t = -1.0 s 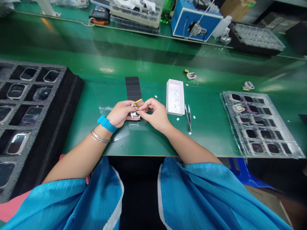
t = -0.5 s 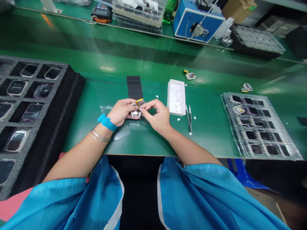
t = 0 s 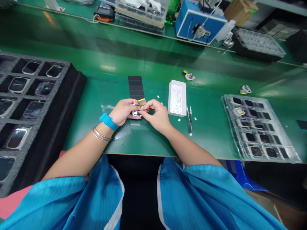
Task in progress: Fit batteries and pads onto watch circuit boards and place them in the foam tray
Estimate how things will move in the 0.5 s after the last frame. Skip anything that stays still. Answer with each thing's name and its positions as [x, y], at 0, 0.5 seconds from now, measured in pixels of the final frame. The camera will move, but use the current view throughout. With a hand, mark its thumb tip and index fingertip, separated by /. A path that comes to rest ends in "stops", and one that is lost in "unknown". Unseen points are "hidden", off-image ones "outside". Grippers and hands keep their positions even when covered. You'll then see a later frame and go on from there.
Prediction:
right hand: [139, 112]/[144, 111] [142, 106]/[146, 102]

